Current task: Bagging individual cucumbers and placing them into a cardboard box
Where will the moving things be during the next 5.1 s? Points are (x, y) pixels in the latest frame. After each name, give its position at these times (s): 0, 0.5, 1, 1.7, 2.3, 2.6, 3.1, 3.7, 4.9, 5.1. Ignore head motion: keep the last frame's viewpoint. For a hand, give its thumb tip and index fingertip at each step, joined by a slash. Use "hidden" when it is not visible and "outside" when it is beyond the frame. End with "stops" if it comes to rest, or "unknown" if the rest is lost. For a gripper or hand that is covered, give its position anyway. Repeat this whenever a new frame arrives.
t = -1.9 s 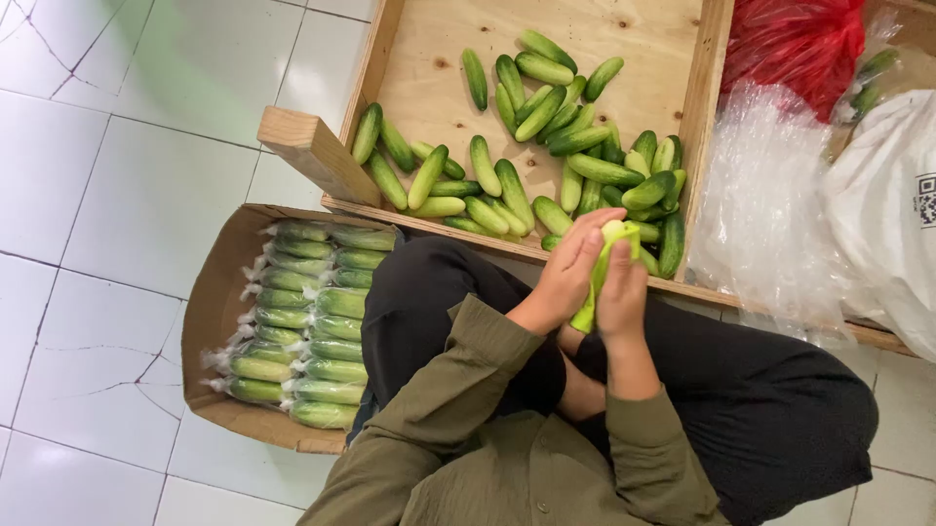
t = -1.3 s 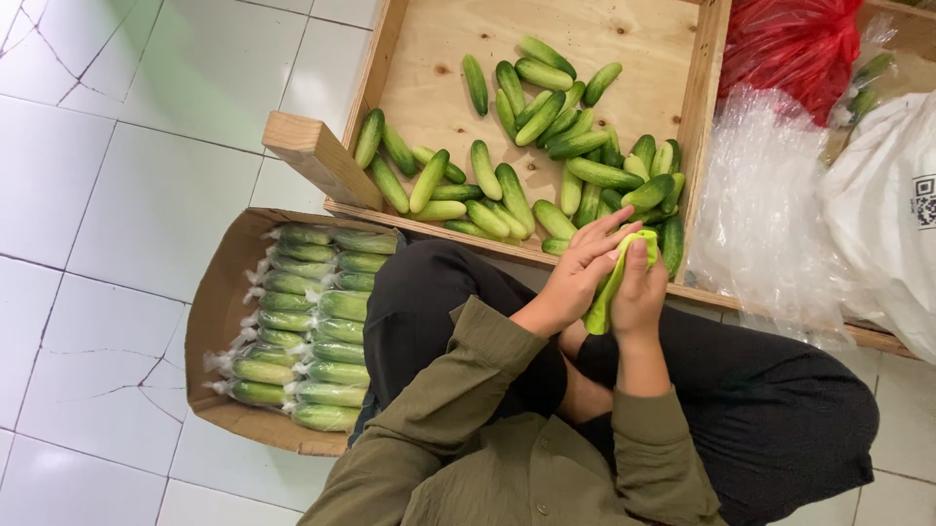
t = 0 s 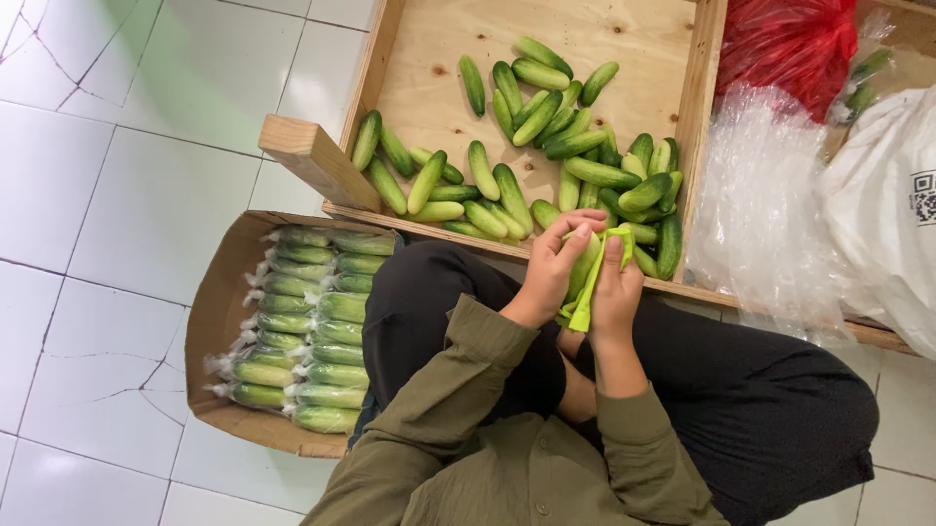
pale-tipped green cucumber: (584, 263) (547, 240) (563, 250) (544, 243) (683, 315) (689, 332) (703, 332) (785, 363) (763, 344) (746, 343)
lime green cloth: (597, 281) (557, 290) (573, 272) (566, 264) stops
clear plastic bag: hidden hidden hidden hidden hidden hidden (725, 255) (702, 277) (634, 302) (624, 297)
left hand: (587, 224)/(603, 222) (523, 211)/(555, 208) (560, 224)/(582, 221) (517, 204)/(533, 203) (680, 256)/(697, 269) (729, 273)/(726, 266) (730, 265)/(718, 262) (698, 338)/(686, 326) (611, 308)/(603, 302) (613, 307)/(595, 296)
right hand: (620, 240)/(591, 252) (548, 264)/(553, 249) (577, 241)/(564, 244) (565, 268)/(585, 244) (671, 320)/(668, 310) (681, 337)/(674, 328) (697, 339)/(687, 327) (739, 346)/(775, 344) (746, 360)/(808, 340) (721, 348)/(781, 340)

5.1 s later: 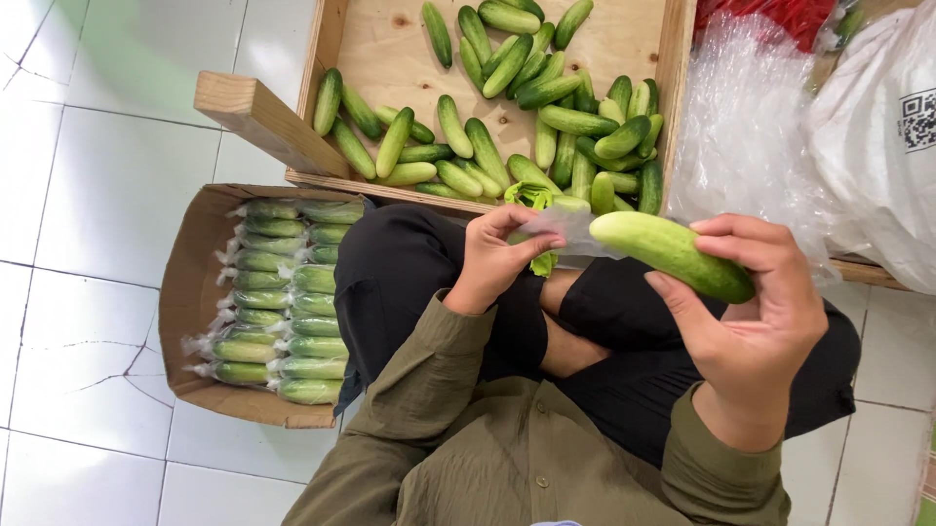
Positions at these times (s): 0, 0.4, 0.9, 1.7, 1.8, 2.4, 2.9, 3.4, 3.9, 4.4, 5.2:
pale-tipped green cucumber: (673, 256) (665, 239) (549, 238) (525, 245) (524, 250) (516, 230) (531, 241) (549, 252) (557, 263) (559, 265) (528, 255)
clear plastic bag: (573, 231) (575, 227) (543, 249) (542, 244) (547, 234) (516, 144) (564, 172) (599, 207) (615, 220) (626, 222) (537, 174)
left hand: (564, 242)/(546, 232) (563, 242)/(552, 232) (563, 263)/(562, 221) (552, 256)/(562, 227) (567, 269)/(566, 210) (545, 216)/(542, 198) (564, 239)/(563, 222) (582, 267)/(585, 255) (585, 279)/(587, 262) (590, 279)/(588, 265) (559, 244)/(558, 230)
right hand: (651, 264)/(704, 249) (647, 243)/(685, 225) (541, 249)/(553, 211) (553, 222)/(551, 239) (570, 221)/(574, 239) (557, 230)/(566, 213) (555, 244)/(569, 209) (630, 220)/(635, 207) (619, 223)/(625, 210) (723, 189)/(718, 181) (594, 245)/(581, 205)

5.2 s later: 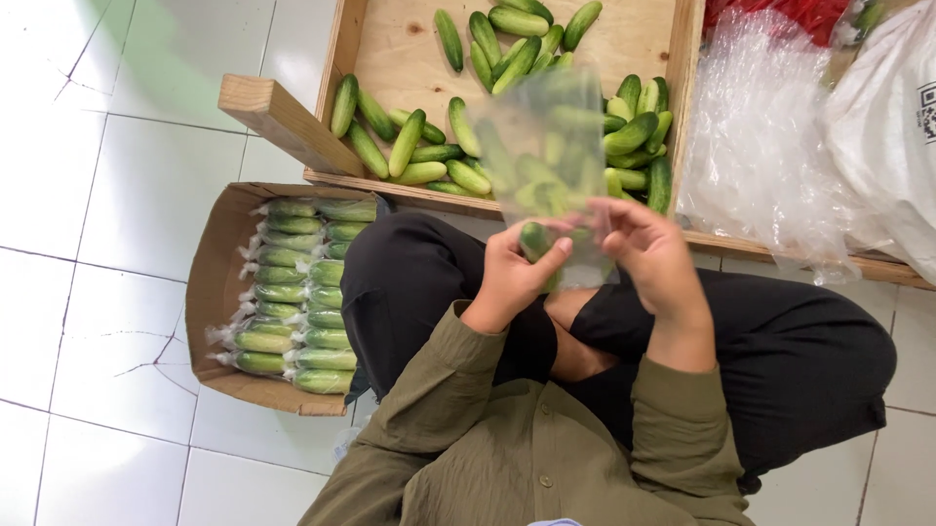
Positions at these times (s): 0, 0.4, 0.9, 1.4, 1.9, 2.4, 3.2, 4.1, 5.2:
pale-tipped green cucumber: (540, 253) (523, 256) (501, 256) (506, 253) (496, 238) (519, 243) (513, 259) (531, 305) (536, 331)
clear plastic bag: (548, 172) (503, 159) (471, 159) (475, 158) (458, 171) (480, 171) (476, 197) (571, 251) (593, 288)
left hand: (570, 242)/(569, 228) (548, 235)/(552, 231) (526, 228)/(527, 229) (527, 221)/(531, 224) (504, 215)/(515, 215) (449, 222)/(531, 199) (497, 216)/(511, 204) (566, 263)/(567, 294) (601, 308)/(569, 322)
right hand: (605, 242)/(594, 203) (537, 266)/(535, 236) (537, 255)/(533, 235) (564, 255)/(548, 224) (510, 276)/(515, 238) (504, 282)/(533, 240) (541, 267)/(529, 251) (576, 207)/(577, 203) (656, 234)/(649, 228)

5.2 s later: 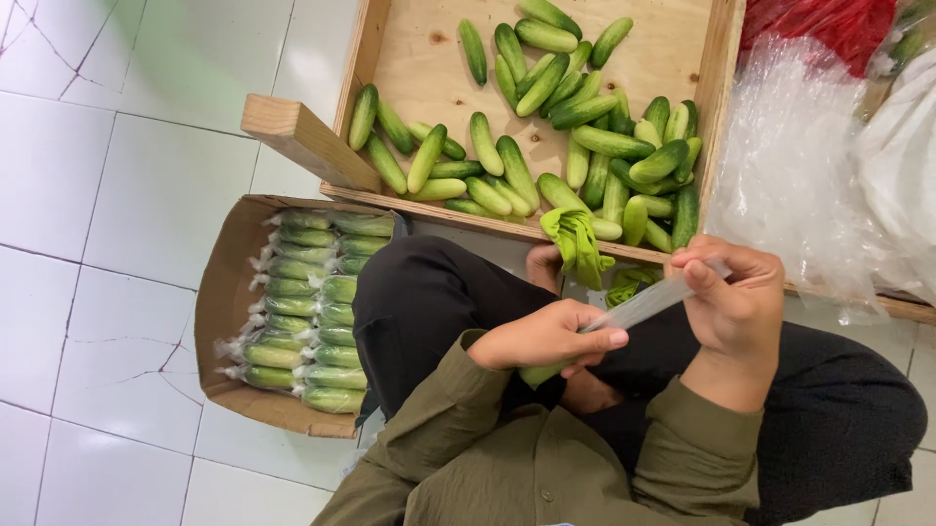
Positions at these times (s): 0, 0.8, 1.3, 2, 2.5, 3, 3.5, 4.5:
pale-tipped green cucumber: (556, 358) (594, 297) (626, 310) (597, 267) (579, 241) hidden hidden (548, 281)
clear plastic bag: (617, 317) (645, 295) (637, 291) (560, 206) (583, 226) (617, 246) (608, 253) (566, 270)
left hand: (625, 339)/(590, 350) (616, 292)/(613, 278) (646, 269)/(637, 263) (561, 198)/(553, 195) (593, 209)/(590, 209) (626, 246)/(620, 232) (616, 249)/(615, 239) (590, 219)/(593, 211)
right hand: (688, 266)/(679, 258) (707, 295)/(716, 287) (708, 223)/(698, 221) (539, 236)/(551, 229) (590, 226)/(592, 224) (630, 229)/(646, 230) (620, 236)/(620, 217) (608, 241)/(602, 240)

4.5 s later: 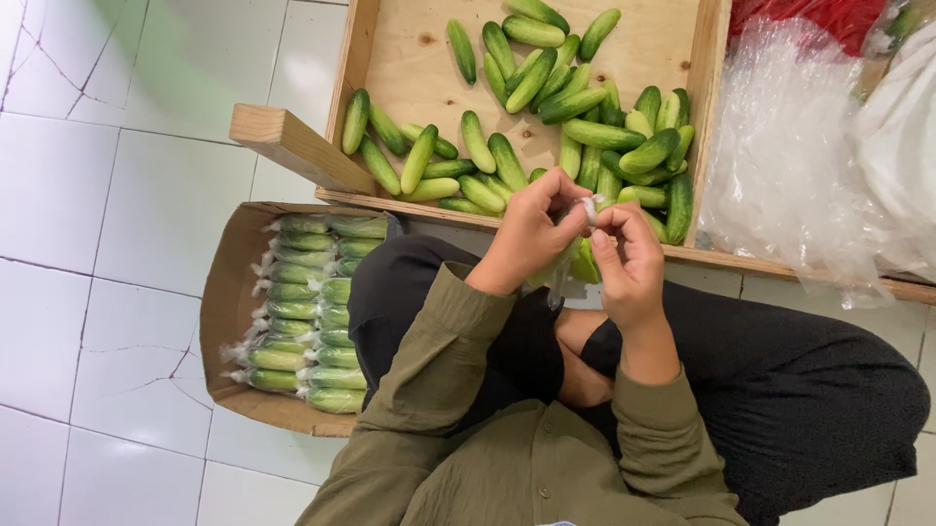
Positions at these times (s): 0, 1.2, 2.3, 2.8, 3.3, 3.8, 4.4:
pale-tipped green cucumber: (544, 270) (592, 238) (570, 257) (522, 254) (296, 287) (336, 267) (375, 275)
clear plastic bag: (562, 259) (590, 224) (569, 240) (516, 239) (285, 285) (328, 266) (366, 275)
left hand: (584, 206)/(586, 198) (584, 173)/(607, 172) (574, 166)/(577, 209) (485, 156)/(543, 195) (250, 284)/(270, 269) (330, 295)/(306, 281) (346, 284)/(335, 281)
right hand: (602, 228)/(596, 227) (629, 226)/(581, 223) (598, 231)/(572, 292) (555, 226)/(505, 245) (317, 314)/(303, 266) (345, 285)/(350, 255) (386, 268)/(389, 263)

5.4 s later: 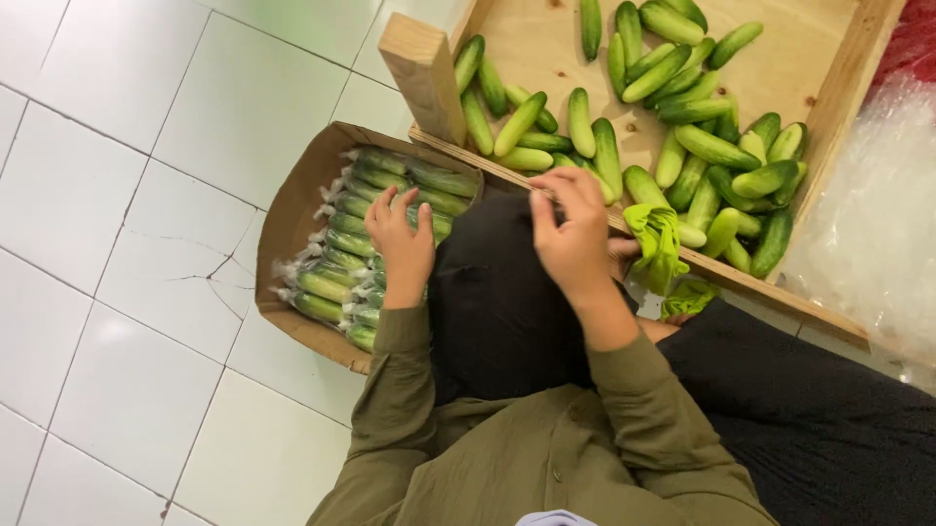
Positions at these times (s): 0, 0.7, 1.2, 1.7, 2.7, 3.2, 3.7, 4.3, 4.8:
lime green cloth: (657, 245) (649, 233) (657, 231) (681, 225) (760, 238) (758, 274) (702, 270) (694, 271) (742, 260)
green cucumber: (544, 142) (544, 142) (554, 140) (564, 139) (758, 249) (757, 263) (749, 210) (729, 233) (776, 245)
left hand: (427, 208)/(419, 195) (601, 167)/(595, 167) (562, 143)/(548, 139) (550, 132)/(540, 133) (758, 260)/(753, 228) (753, 276)/(743, 255) (734, 195)/(737, 172) (715, 197)/(743, 234) (752, 227)/(804, 196)
right hand: (538, 191)/(531, 183) (649, 257)/(651, 243) (663, 251)/(667, 241) (695, 242)/(699, 234) (732, 242)/(763, 220) (817, 250)/(786, 249) (744, 256)/(713, 251) (713, 255)/(683, 258) (732, 252)/(737, 233)

